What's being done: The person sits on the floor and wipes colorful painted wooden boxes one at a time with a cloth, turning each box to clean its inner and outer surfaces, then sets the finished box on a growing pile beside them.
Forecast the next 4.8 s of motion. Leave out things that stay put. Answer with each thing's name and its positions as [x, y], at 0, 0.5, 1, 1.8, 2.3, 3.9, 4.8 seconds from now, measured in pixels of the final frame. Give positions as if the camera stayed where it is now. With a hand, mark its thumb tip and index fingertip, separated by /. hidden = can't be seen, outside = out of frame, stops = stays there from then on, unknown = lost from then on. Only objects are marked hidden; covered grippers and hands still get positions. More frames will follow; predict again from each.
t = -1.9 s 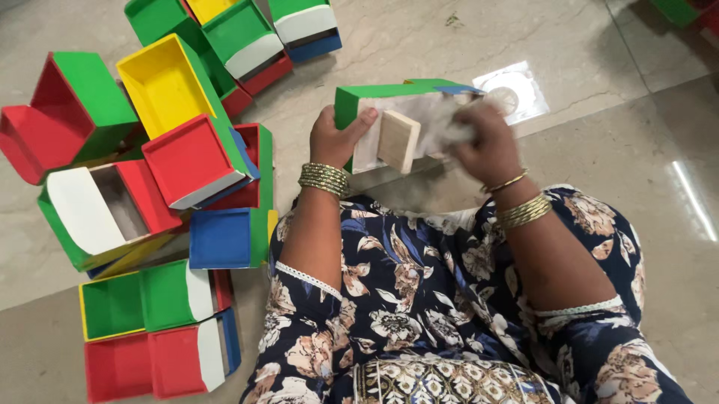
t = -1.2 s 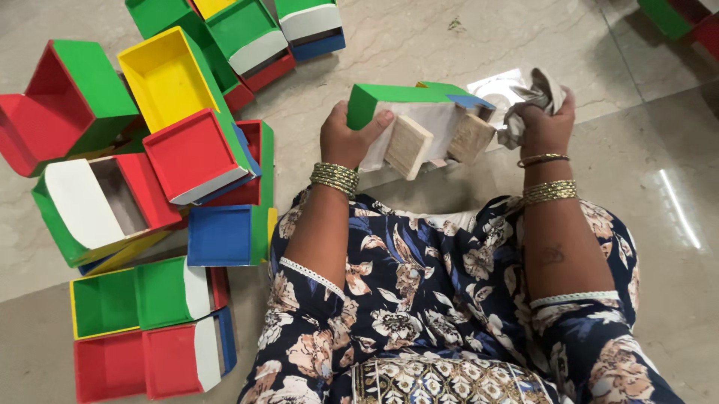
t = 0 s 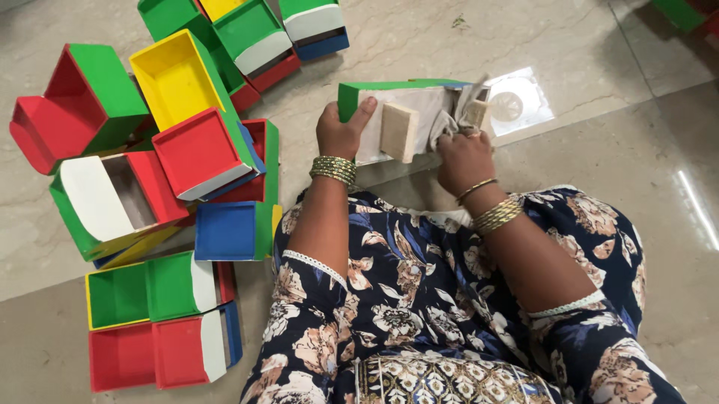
off-white wiping cloth: [455, 121] [480, 116] [545, 97] [510, 107] [501, 120] [491, 168] [659, 96]
green wooden truck box with yellow fender: [410, 118] [414, 119] [424, 123] [408, 119] [429, 142] [67, 340] hidden
left hand: [372, 101]/[359, 114] [382, 108]/[363, 114] [382, 107]/[367, 114] [360, 95]/[357, 122] [406, 134]/[382, 130] [146, 277]/[114, 289] [349, 191]/[326, 150]
right hand: [447, 157]/[448, 149] [476, 122]/[486, 98] [530, 88]/[543, 75] [505, 112]/[516, 108] [494, 114]/[510, 106] [488, 183]/[506, 168] [646, 113]/[677, 99]

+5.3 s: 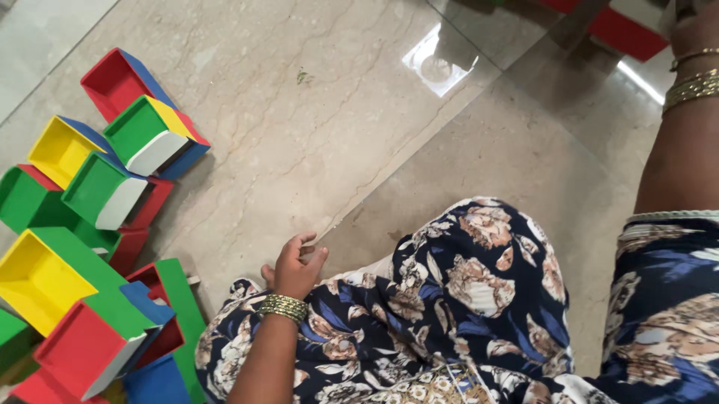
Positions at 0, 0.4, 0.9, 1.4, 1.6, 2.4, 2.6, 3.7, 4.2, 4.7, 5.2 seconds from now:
off-white wiping cloth: [600, 36] outside [683, 85] [388, 220] [348, 219] [326, 238] [333, 232] [314, 203] [309, 214] [304, 225] [308, 241]
blue wooden truck box with red interior: hidden outside [672, 4] [356, 226] [323, 225] [315, 182] [333, 178] [318, 190] [300, 188] [302, 197] [327, 196]
left hand: [324, 251]/[311, 237] [328, 251]/[318, 239] [342, 256]/[330, 236] [367, 290]/[303, 234] [358, 284]/[298, 232] [323, 239]/[307, 210] [326, 237]/[312, 210] [307, 205]/[301, 195] [291, 207]/[284, 197] [309, 225]/[292, 212] [313, 229]/[322, 228]

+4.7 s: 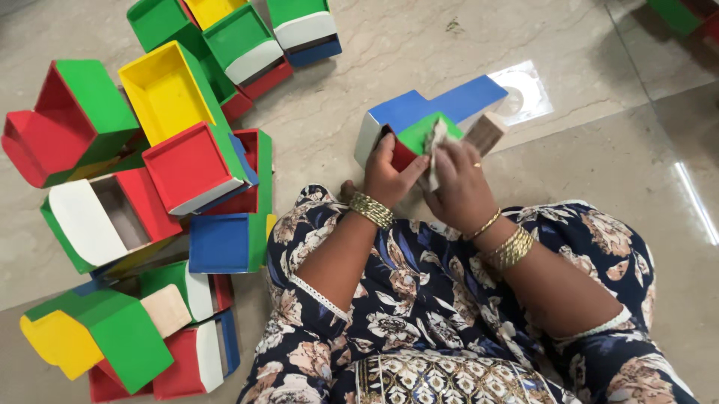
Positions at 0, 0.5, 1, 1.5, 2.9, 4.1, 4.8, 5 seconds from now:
off-white wiping cloth: [437, 146] [430, 163] [519, 110] [448, 118] [483, 152] [503, 130] [490, 146] [463, 159]
blue wooden truck box with red interior: [429, 126] [446, 138] [439, 139] [451, 149] [457, 181] [462, 156] [442, 156] [445, 155]
left hand: [424, 155]/[409, 138] [420, 162]/[421, 168] [420, 163]/[417, 156] [413, 187]/[425, 166] [420, 172]/[419, 155] [419, 191]/[423, 160] [401, 157]/[393, 148] [405, 161]/[393, 151]
right hand: [437, 183]/[437, 149] [443, 184]/[438, 145] [515, 102]/[519, 100] [467, 142]/[466, 106] [477, 147]/[492, 136] [501, 134]/[498, 114] [498, 157]/[501, 151] [468, 168]/[474, 151]

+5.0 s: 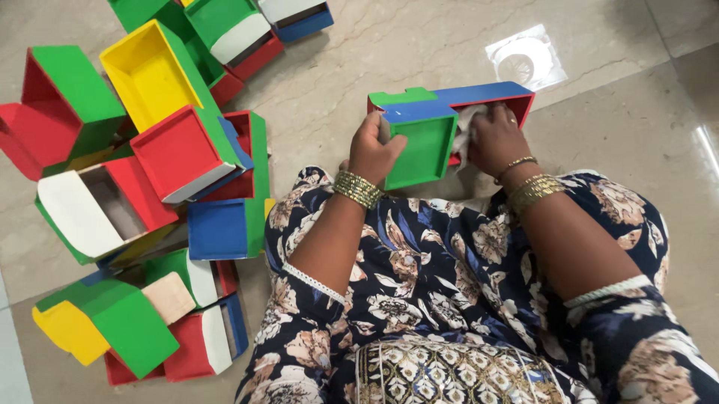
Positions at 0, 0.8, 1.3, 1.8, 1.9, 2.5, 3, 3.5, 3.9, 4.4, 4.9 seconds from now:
off-white wiping cloth: [465, 132] [472, 114] [465, 129] [479, 129] [469, 123] [479, 121] [453, 149] [463, 153] [483, 120] [438, 118] [477, 99]
blue wooden truck box with red interior: [446, 129] [446, 123] [448, 127] [446, 129] [447, 129] [448, 126] [437, 113] [443, 147] [436, 143] [427, 127] [449, 120]
left hand: [404, 138]/[390, 127] [405, 141]/[376, 109] [407, 146]/[381, 112] [406, 144]/[377, 109] [406, 143]/[378, 109] [404, 139]/[379, 110] [362, 124]/[333, 78] [413, 173]/[371, 104] [418, 148]/[406, 150] [385, 125]/[382, 134] [419, 183]/[405, 116]
right hand: [471, 142]/[477, 123] [467, 133]/[481, 103] [465, 145]/[464, 130] [448, 150]/[449, 127] [458, 149]/[461, 125] [469, 147]/[472, 122] [448, 173]/[439, 133] [453, 164]/[443, 142] [475, 136]/[474, 117] [430, 145]/[431, 107] [463, 123]/[457, 98]

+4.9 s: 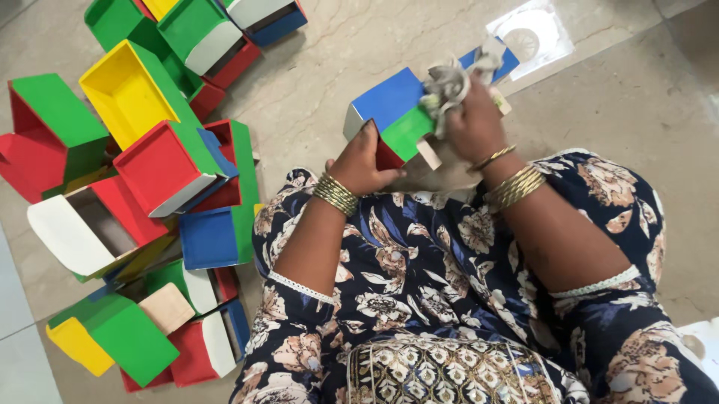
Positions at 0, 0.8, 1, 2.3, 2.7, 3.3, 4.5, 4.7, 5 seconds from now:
off-white wiping cloth: [453, 85] [429, 85] [419, 103] [564, 80] hidden hidden [561, 46] [535, 68] [422, 114]
blue wooden truck box with red interior: [425, 110] [403, 111] [394, 113] [267, 80] stops
left hand: [403, 176]/[381, 110] [362, 112]/[356, 100] [340, 99]/[344, 96] [275, 116]/[278, 118] [270, 106]/[271, 101] [317, 102]/[278, 129] [421, 148]/[410, 142] [421, 113]/[407, 131] [388, 103]/[392, 128]
right hand: [441, 112]/[432, 86] [433, 128]/[420, 89] [426, 141]/[410, 107] [573, 85]/[576, 61] unknown

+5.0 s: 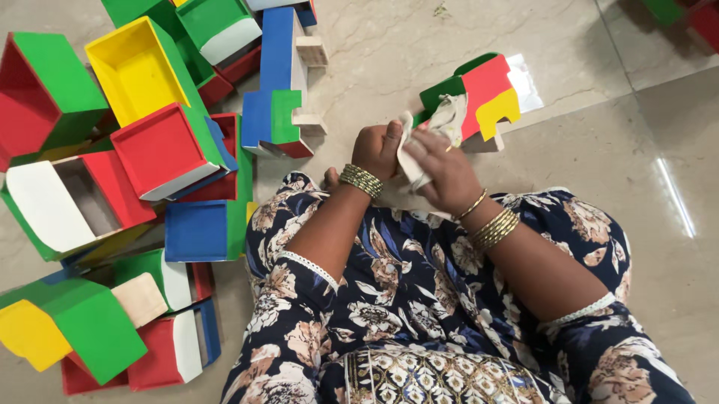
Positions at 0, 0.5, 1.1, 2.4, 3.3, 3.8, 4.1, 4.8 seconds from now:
off-white wiping cloth: [429, 137] [516, 86] [540, 82] [427, 143] [435, 192] [447, 102] [519, 92] [536, 123]
red wooden truck box with green interior: [466, 107] [451, 120] [427, 104] [458, 125] [467, 116] [471, 118] [455, 118] [399, 31]
left hand: [400, 122]/[396, 147] [397, 121]/[393, 136] [367, 110]/[336, 99] [418, 139]/[386, 84] [426, 152]/[411, 103] [415, 151]/[406, 108] [418, 146]/[406, 108] [334, 99]/[325, 81]
right hand: [419, 172]/[411, 141] [513, 89]/[515, 80] [535, 86]/[539, 72] [424, 158]/[424, 134] [448, 177]/[440, 165] [447, 125]/[443, 93] [515, 98]/[526, 77] [600, 97]/[586, 83]

